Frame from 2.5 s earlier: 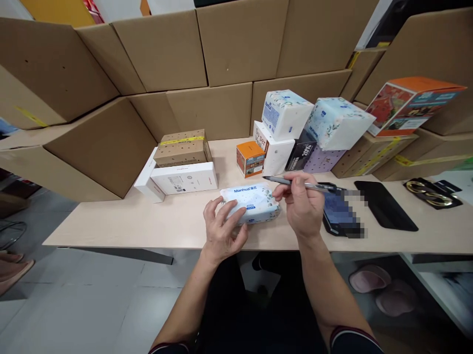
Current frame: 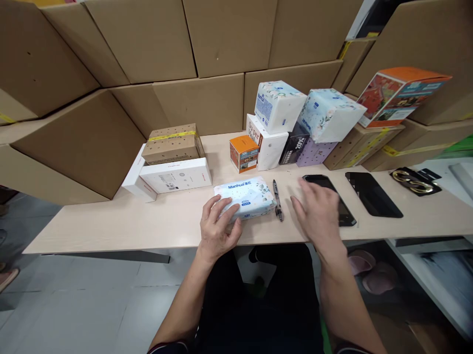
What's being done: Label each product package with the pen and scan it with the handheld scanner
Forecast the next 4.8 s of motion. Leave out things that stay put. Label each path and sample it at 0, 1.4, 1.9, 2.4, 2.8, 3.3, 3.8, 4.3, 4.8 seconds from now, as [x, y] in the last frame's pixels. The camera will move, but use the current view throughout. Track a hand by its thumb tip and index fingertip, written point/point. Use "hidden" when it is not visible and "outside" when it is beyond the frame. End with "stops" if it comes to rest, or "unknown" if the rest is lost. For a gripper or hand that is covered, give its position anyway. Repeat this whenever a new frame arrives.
black handheld scanner: [330, 199] [253, 225] [248, 226] [249, 224] [248, 223] [249, 221] [314, 195] [318, 196] [323, 198]
left hand: [236, 218]/[240, 207] [230, 219]/[254, 214] [227, 217]/[258, 207] [227, 216]/[252, 204] [227, 215]/[251, 203] [228, 213]/[253, 204] [235, 244]/[242, 228] [226, 220]/[227, 202] [220, 212]/[220, 193]
right hand: [293, 199]/[300, 180] [255, 248]/[280, 219] [249, 248]/[272, 223] [249, 246]/[271, 223] [248, 245]/[270, 221] [250, 242]/[272, 219] [300, 212]/[334, 191] [308, 207]/[332, 191] [251, 211]/[248, 178]

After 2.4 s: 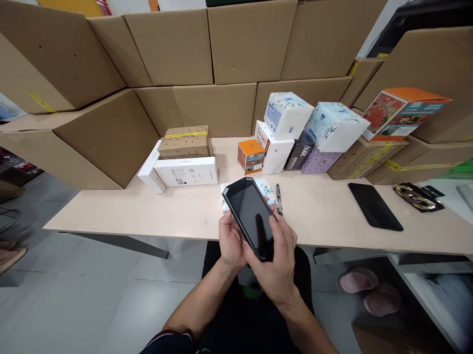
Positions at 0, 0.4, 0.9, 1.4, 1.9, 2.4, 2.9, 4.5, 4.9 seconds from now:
flat white and blue tissue pack: [250, 195] [250, 195] [250, 195] [250, 195] [248, 195] [243, 192] [252, 179] [250, 156] [250, 156]
black handheld scanner: [251, 217] [251, 217] [252, 215] [315, 199] [320, 202] [325, 204] stops
long white power bank box: [186, 172] [186, 172] [186, 172] [186, 172] [186, 172] [186, 172] [186, 172] [228, 183] [233, 192]
left hand: [232, 209]/[256, 201] [232, 208]/[255, 200] [233, 207]/[256, 201] [237, 235]/[245, 221] [230, 215]/[232, 198] [225, 207]/[226, 190] [224, 204]/[221, 191] [190, 186]/[186, 177] [206, 194]/[203, 186]
right hand: [250, 239]/[272, 216] [249, 238]/[272, 215] [251, 236]/[273, 213] [301, 213]/[334, 196] [309, 211]/[333, 198] [254, 210]/[254, 178] [254, 195]/[270, 174] [256, 181]/[254, 177] [258, 183]/[260, 168]

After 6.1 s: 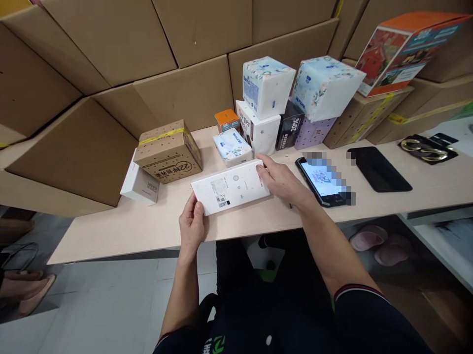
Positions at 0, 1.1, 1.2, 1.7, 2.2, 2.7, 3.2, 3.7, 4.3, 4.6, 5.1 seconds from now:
black pen: [289, 204] [289, 204] [289, 204] [287, 195] [284, 186] [308, 169] [301, 172] [285, 162] [286, 161] [322, 160] [281, 183]
long white power bank box: [231, 187] [234, 190] [234, 191] [236, 191] [240, 192] [241, 194] [236, 191] stops
left hand: [199, 203]/[196, 190] [200, 204]/[201, 197] [202, 206]/[203, 198] [205, 211]/[205, 199] [211, 214]/[197, 190] [216, 216]/[196, 190] [217, 214]/[209, 195] [217, 213]/[210, 193] [216, 214]/[209, 193] [215, 211]/[205, 189] [213, 208]/[204, 187]
right hand: [258, 165]/[253, 156] [263, 186]/[263, 187] [262, 188]/[261, 187] [275, 173]/[274, 172] [283, 177]/[274, 166] [300, 164]/[309, 151] [272, 171]/[266, 168] [262, 164]/[258, 172] [265, 164]/[259, 170] [302, 160]/[296, 169] [277, 183]/[285, 184]

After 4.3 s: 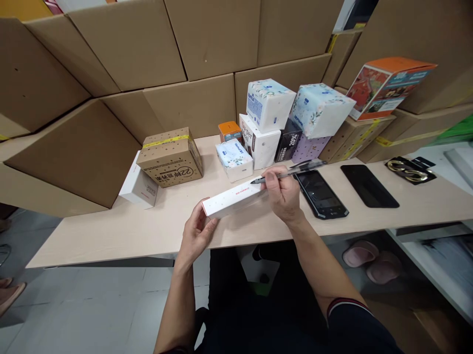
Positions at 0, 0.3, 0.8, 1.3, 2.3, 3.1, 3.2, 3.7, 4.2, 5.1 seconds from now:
black pen: [287, 172] [320, 174] [281, 195] [278, 202] stops
black handheld scanner: [321, 194] [321, 194] [321, 194] [315, 191] [269, 217] [267, 215] [266, 215] [264, 210] [300, 196] [317, 196]
long white power bank box: [238, 197] [239, 194] [238, 196] [230, 203] [230, 203] [230, 203] [230, 203] [230, 203] [230, 203] [242, 203]
left hand: [216, 220]/[210, 199] [215, 217]/[206, 194] [213, 214]/[205, 193] [205, 217]/[192, 196] [247, 208]/[263, 207] [246, 206]/[261, 202] [245, 205]/[261, 202] [245, 207]/[264, 206] [240, 239]/[247, 221] [211, 219]/[208, 206]
right hand: [268, 173]/[262, 179] [301, 172]/[295, 181] [276, 193]/[284, 194] [306, 200]/[328, 185] [262, 228]/[289, 208] [260, 231]/[287, 211] [260, 230]/[286, 210] [260, 228]/[285, 208] [285, 214]/[321, 193] [280, 210]/[284, 183]

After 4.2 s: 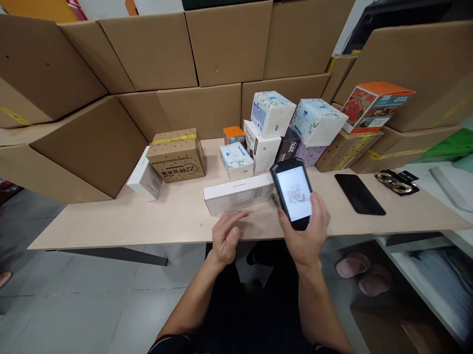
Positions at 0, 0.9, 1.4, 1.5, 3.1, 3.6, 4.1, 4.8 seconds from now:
black handheld scanner: [295, 194] [312, 197] stops
long white power bank box: [239, 194] [242, 198] [227, 204] [235, 185] [244, 148] stops
printed cardboard box with yellow tape: [177, 155] [177, 155] [177, 155] [177, 155] [177, 155] [180, 170] [185, 189] [229, 208]
left hand: [239, 229]/[245, 215] [213, 211]/[210, 200] [192, 206]/[190, 189] [187, 202]/[182, 184] [144, 178]/[130, 166] unknown
right hand: [281, 211]/[313, 192] [277, 208]/[282, 185] [257, 215]/[257, 204] [258, 204]/[258, 196] [252, 210]/[250, 209] [209, 203]/[212, 186] [206, 224]/[215, 189] [276, 244]/[265, 214]

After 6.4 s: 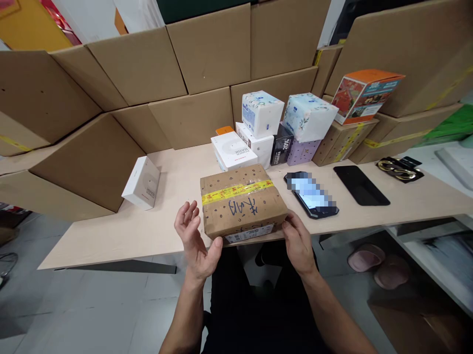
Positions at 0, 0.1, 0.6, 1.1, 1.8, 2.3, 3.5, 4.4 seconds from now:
black pen: hidden hidden hidden [287, 193] [294, 198] [312, 188] [282, 165] [282, 164]
left hand: [221, 237]/[201, 218] [222, 232]/[212, 217] [223, 233]/[218, 218] [209, 225]/[200, 201] [228, 242]/[197, 217] [232, 234]/[215, 216] [236, 230]/[231, 218] [235, 230]/[230, 218]
right hand: [285, 219]/[277, 207] [291, 213]/[283, 204] [273, 203]/[269, 193] [278, 207]/[278, 202] [282, 201]/[286, 201] [307, 188]/[305, 187] [259, 169]/[260, 176] [260, 169]/[261, 177]

